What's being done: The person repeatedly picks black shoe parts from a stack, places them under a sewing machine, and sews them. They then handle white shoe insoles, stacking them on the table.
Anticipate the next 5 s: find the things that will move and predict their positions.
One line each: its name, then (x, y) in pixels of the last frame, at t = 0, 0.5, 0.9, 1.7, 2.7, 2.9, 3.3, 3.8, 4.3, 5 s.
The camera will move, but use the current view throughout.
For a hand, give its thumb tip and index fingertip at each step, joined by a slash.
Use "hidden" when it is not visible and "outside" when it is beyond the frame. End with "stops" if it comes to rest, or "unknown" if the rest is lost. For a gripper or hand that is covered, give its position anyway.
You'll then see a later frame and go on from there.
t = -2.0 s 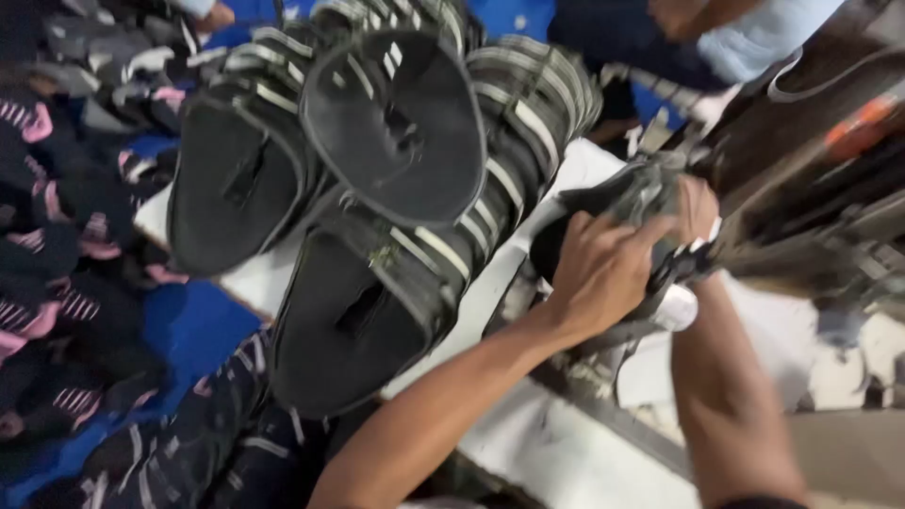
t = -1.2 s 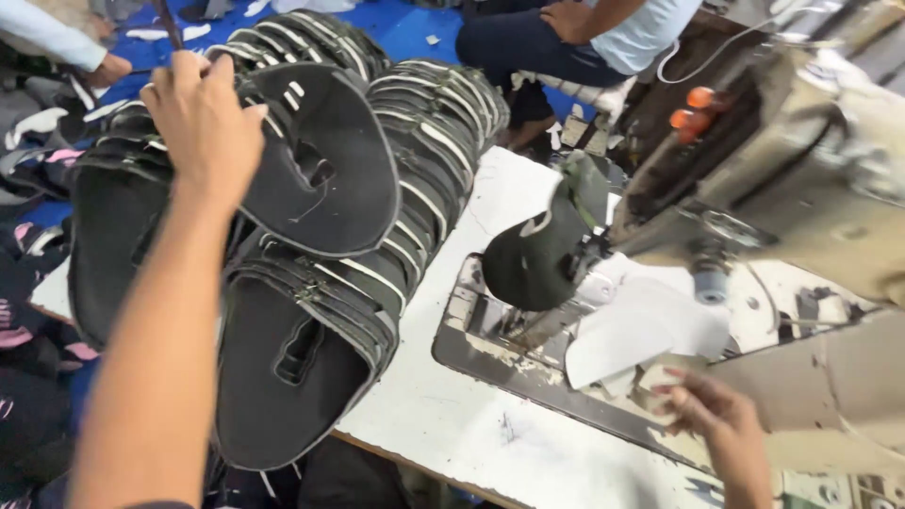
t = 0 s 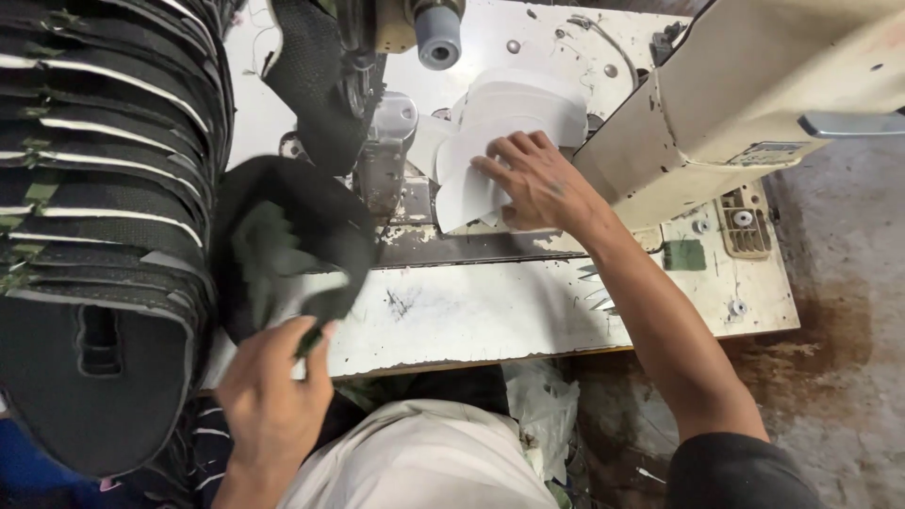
black shoe upper with green trim: (290, 254) (306, 241) (303, 250) (203, 278) (234, 265) (215, 269) (215, 271) (229, 261) (319, 229) (312, 175)
white half-moon insert: (467, 184) (481, 170) (474, 167) (461, 187) (464, 152) (473, 148) (266, 233) (250, 233) hidden hidden
left hand: (332, 337)/(313, 317) (372, 312)/(365, 285) (363, 326)/(364, 300) (185, 350)/(172, 337) (240, 321)/(205, 290) (212, 316)/(190, 285) (220, 328)/(199, 295) (230, 310)/(187, 309) (305, 208)/(270, 153) (308, 127)/(243, 34)
right hand: (519, 212)/(476, 162) (514, 205)/(521, 145) (513, 164)/(489, 114) (481, 208)/(494, 171) (494, 193)/(480, 142) (464, 218)/(491, 151) (304, 269)/(297, 253) (297, 318)/(292, 296) (379, 254)/(359, 194) (356, 211)/(377, 162)

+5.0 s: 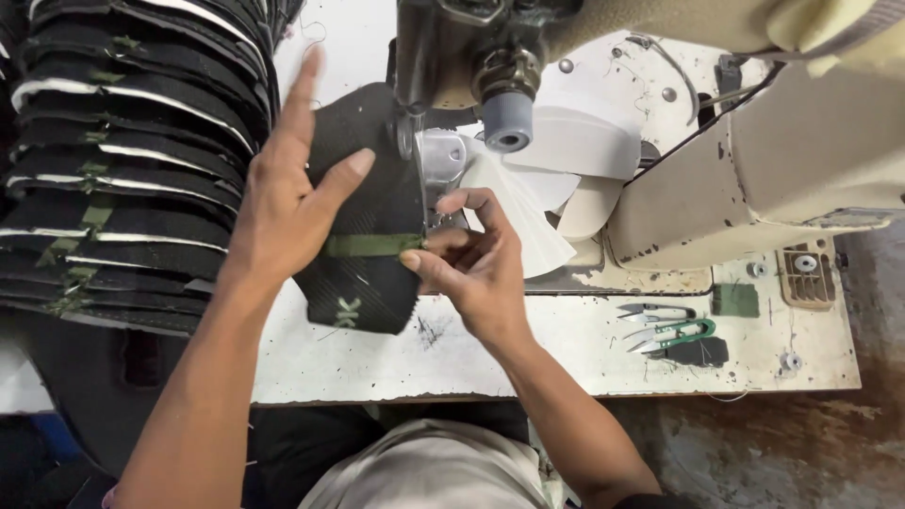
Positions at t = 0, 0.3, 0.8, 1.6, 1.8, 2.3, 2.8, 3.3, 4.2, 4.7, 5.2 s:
black shoe upper with green trim: (361, 212) (342, 190) (347, 126) (376, 87) (374, 54) (367, 75) (353, 124) stops
black shoe upper with green trim: (99, 382) (99, 382) (99, 382) (99, 382) (99, 382) (99, 382) (99, 382) (101, 415) (329, 331) (247, 313) (264, 306)
white half-moon insert: (526, 219) (526, 219) (526, 219) (526, 219) (526, 219) (526, 219) (477, 203) (480, 213) (525, 252) (277, 316) (224, 298)
left hand: (365, 168)/(308, 66) (335, 245)/(300, 147) (349, 159)/(306, 64) (340, 84)/outside (334, 82)/outside (357, 133)/(293, 78) (17, 341)/(12, 314) (15, 331)/(25, 334) (365, 411)/(367, 392) (235, 370)/(230, 342) (259, 340)/(218, 330)
right hand: (405, 259)/(431, 207) (398, 213)/(441, 193) (415, 189)/(461, 182) outside outside (480, 247)/(493, 217) (496, 239)/(486, 208) (522, 232)/(509, 185) (547, 263)/(564, 223) (347, 313)/(344, 293) (321, 346)/(310, 330)

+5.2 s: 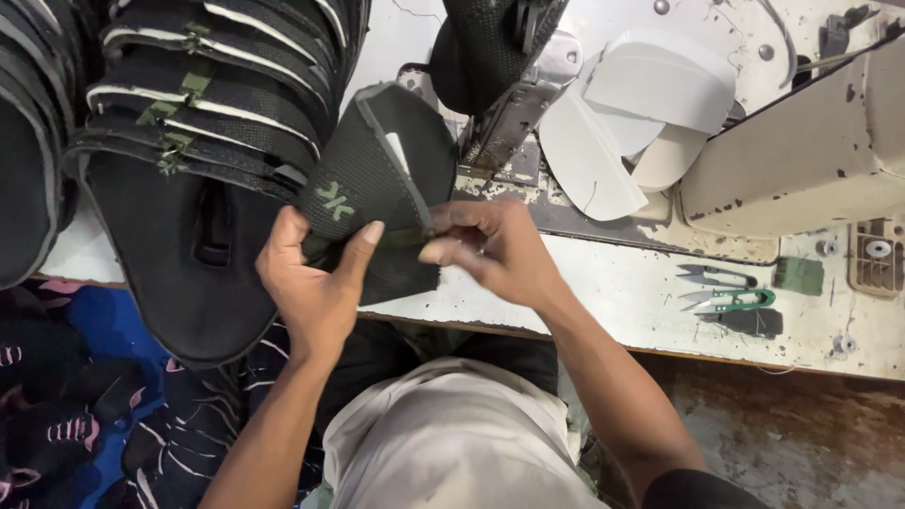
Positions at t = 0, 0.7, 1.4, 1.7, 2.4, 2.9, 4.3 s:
black shoe upper with green trim: (375, 198) (524, 149) (523, 13) outside outside outside (506, 32)
black shoe upper with green trim: (184, 254) (184, 254) (184, 254) (184, 254) (184, 254) (184, 254) (202, 216)
white half-moon insert: (587, 158) (587, 158) (587, 158) (587, 158) (587, 158) (587, 158) (640, 126)
left hand: (376, 226)/(338, 209) (502, 108)/(496, 52) (479, 119)/(483, 33) (498, 77)/(485, 6) outside outside (142, 366)/(147, 336)
right hand: (427, 244)/(418, 227) (534, 197)/(538, 122) (533, 89)/(576, 84) (542, 99)/(581, 86) outside (620, 11)/outside (644, 163)/(641, 115)

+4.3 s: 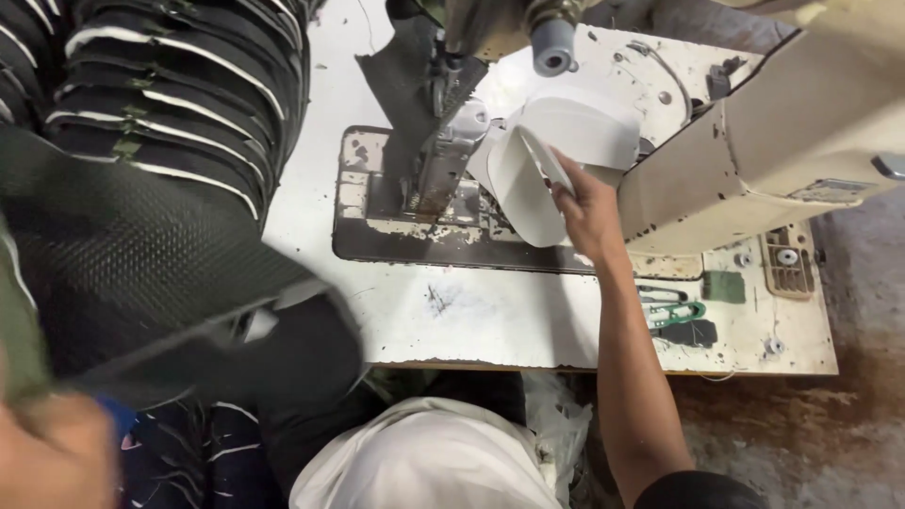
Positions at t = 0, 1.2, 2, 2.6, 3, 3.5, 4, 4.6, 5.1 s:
black shoe upper with green trim: (156, 283) (297, 232) (272, 261) (285, 251) (292, 258) (414, 240) (387, 208) (361, 165) (368, 120)
white half-moon insert: (544, 163) (509, 209) (363, 231) (305, 230) (314, 236) hidden hidden hidden hidden
left hand: (98, 421)/(102, 393) (291, 268)/(257, 253) (266, 322)/(256, 305) (280, 298)/(270, 284) (267, 282)/(198, 255) (408, 182)/(396, 141) (397, 127)/(394, 83) (372, 192)/(366, 128) (394, 125)/(371, 71)
right hand: (558, 192)/(547, 152) (555, 250)/(526, 229) (402, 252)/(387, 241) (354, 292)/(338, 272) (345, 309)/(331, 251) (453, 241)/(444, 178) (435, 223)/(435, 162) (419, 174)/(456, 156) (436, 156)/(472, 147)

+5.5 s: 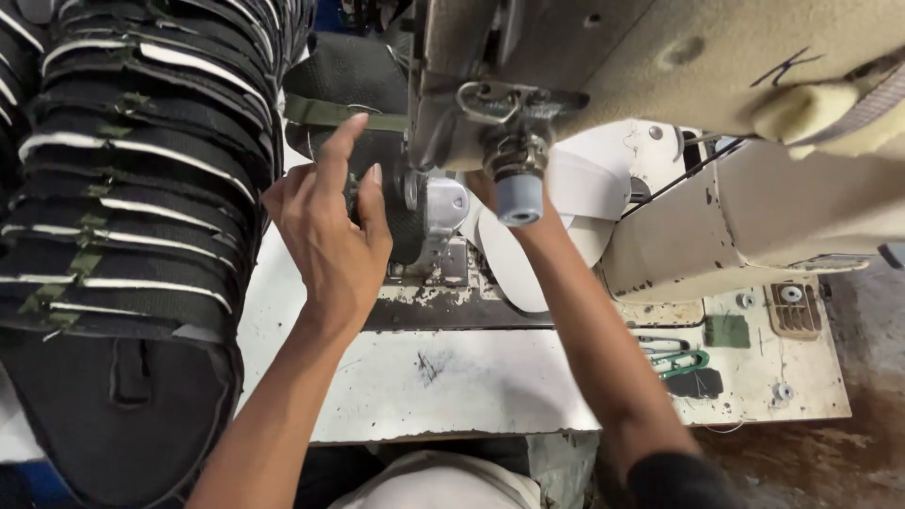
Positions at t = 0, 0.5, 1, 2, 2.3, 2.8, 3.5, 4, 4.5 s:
black shoe upper with green trim: (353, 134) (372, 83) (385, 90) (373, 166) stops
black shoe upper with green trim: (113, 410) (113, 410) (113, 410) (113, 427) (87, 376) (336, 353) (245, 342) (254, 336) (295, 338)
white half-moon insert: (512, 269) (512, 269) (512, 269) (476, 236) (513, 212) (547, 276) (319, 344) (251, 345) (300, 352)
left hand: (374, 170)/(356, 117) (364, 120)/(365, 75) (382, 130)/(355, 58) outside outside (331, 482)/(335, 460) (221, 437)/(205, 402) (229, 427)/(209, 404) (261, 388)/(217, 335)
right hand: (497, 160)/(514, 146) (535, 98)/(542, 85) (547, 198)/(549, 184) (513, 273)/(501, 247) (503, 278)/(523, 217) (564, 289)/(574, 263) (363, 357)/(363, 340) (317, 401)/(302, 381) (336, 409)/(325, 341)

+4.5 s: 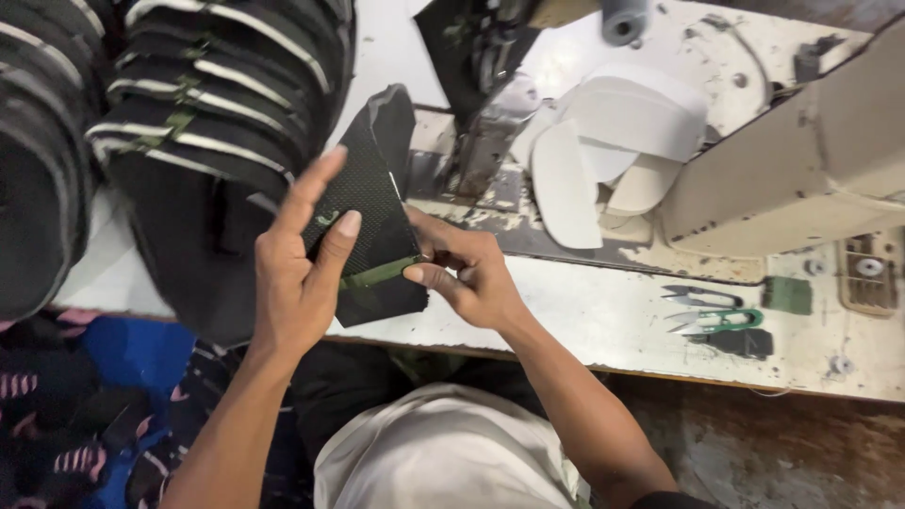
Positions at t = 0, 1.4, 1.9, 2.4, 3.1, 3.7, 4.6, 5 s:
black shoe upper with green trim: (368, 219) (413, 102) (423, 37) (452, 16) outside outside (456, 21) (456, 21)
black shoe upper with green trim: (184, 240) (184, 240) (184, 240) (184, 240) (184, 240) (184, 240) (222, 236) (192, 253)
white half-moon insert: (566, 184) (566, 184) (566, 184) (566, 184) (566, 184) (566, 184) (551, 148) (565, 143)
left hand: (356, 215)/(326, 152) (431, 108)/(423, 42) (444, 47)/outside (444, 16)/outside outside outside (137, 140)/(134, 127) (83, 205)/(89, 168)
right hand: (407, 273)/(406, 203) (469, 152)/(513, 131) (560, 66)/(572, 56) outside outside (596, 125)/(611, 106) (573, 189)/(569, 163) (559, 200)/(573, 127)

